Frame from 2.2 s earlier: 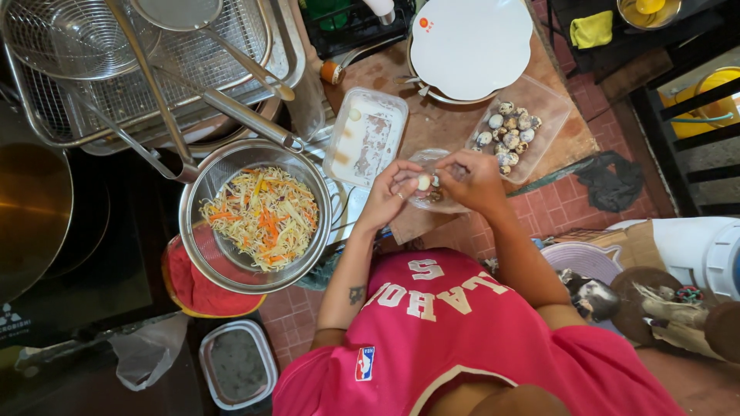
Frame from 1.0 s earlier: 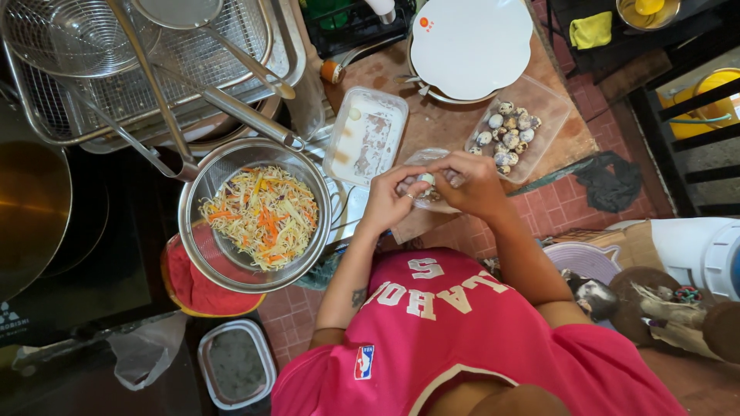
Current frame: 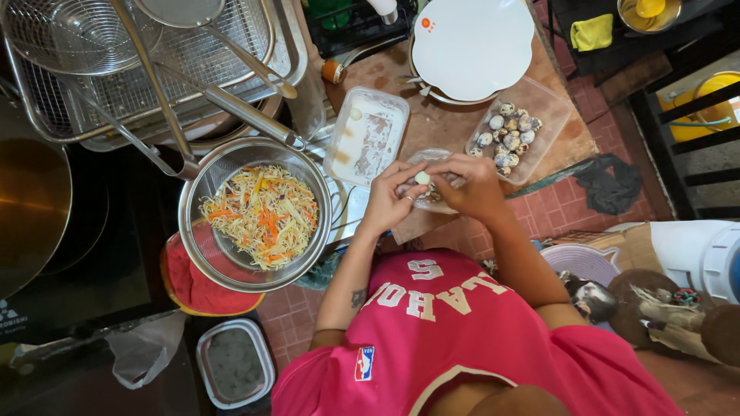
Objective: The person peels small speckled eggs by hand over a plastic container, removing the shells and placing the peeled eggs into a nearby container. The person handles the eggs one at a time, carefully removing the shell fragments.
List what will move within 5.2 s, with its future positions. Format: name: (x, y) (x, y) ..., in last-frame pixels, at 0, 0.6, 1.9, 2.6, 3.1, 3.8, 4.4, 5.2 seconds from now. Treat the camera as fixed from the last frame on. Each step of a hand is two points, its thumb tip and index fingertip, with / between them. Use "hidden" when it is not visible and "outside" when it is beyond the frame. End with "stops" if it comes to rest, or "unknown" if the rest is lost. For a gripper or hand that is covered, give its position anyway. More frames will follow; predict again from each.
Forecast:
left hand: (426, 189)/(425, 164) (421, 184)/(417, 169) (416, 177)/(418, 162) (419, 178)/(418, 163) (418, 177)/(417, 160) (424, 181)/(422, 163) stops

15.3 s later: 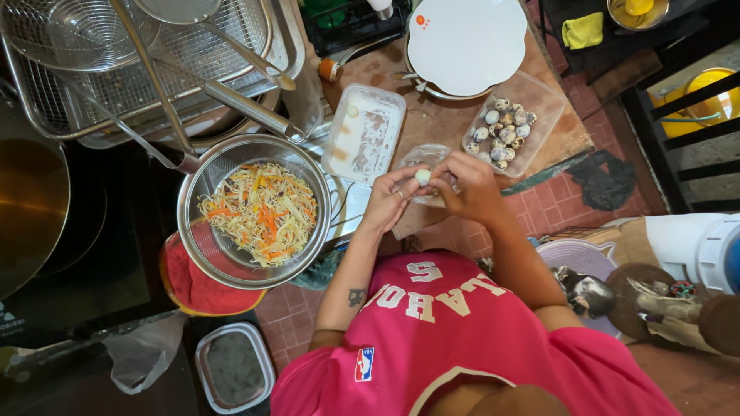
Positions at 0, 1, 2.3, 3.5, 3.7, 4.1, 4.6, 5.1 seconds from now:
left hand: (417, 182)/(425, 168) (422, 179)/(422, 162) (421, 177)/(414, 162) stops
right hand: (432, 181)/(438, 176) (431, 176)/(439, 171) (430, 170)/(430, 166) (439, 176)/(434, 168) (435, 170)/(435, 160) stops

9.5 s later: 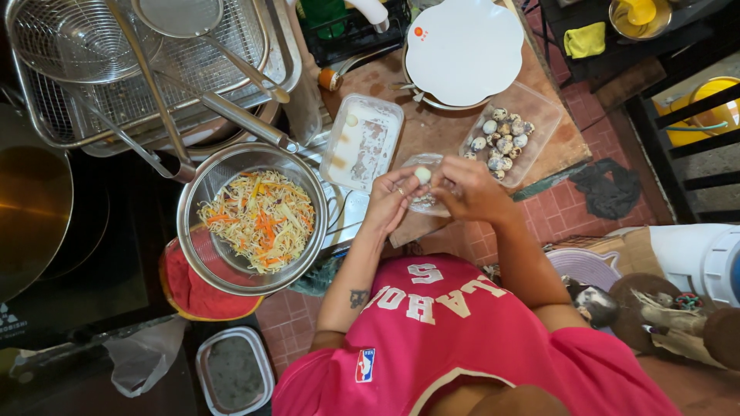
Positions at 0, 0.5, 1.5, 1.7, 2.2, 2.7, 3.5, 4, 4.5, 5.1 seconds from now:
right hand: (432, 189)/(441, 185) (430, 177)/(430, 169) (431, 185)/(437, 180) (436, 185)/(434, 180) (434, 176)/(432, 175) (435, 190)/(435, 188) (428, 177)/(432, 173) (434, 189)/(434, 186) (425, 174)/(427, 172) (434, 187)/(435, 187)

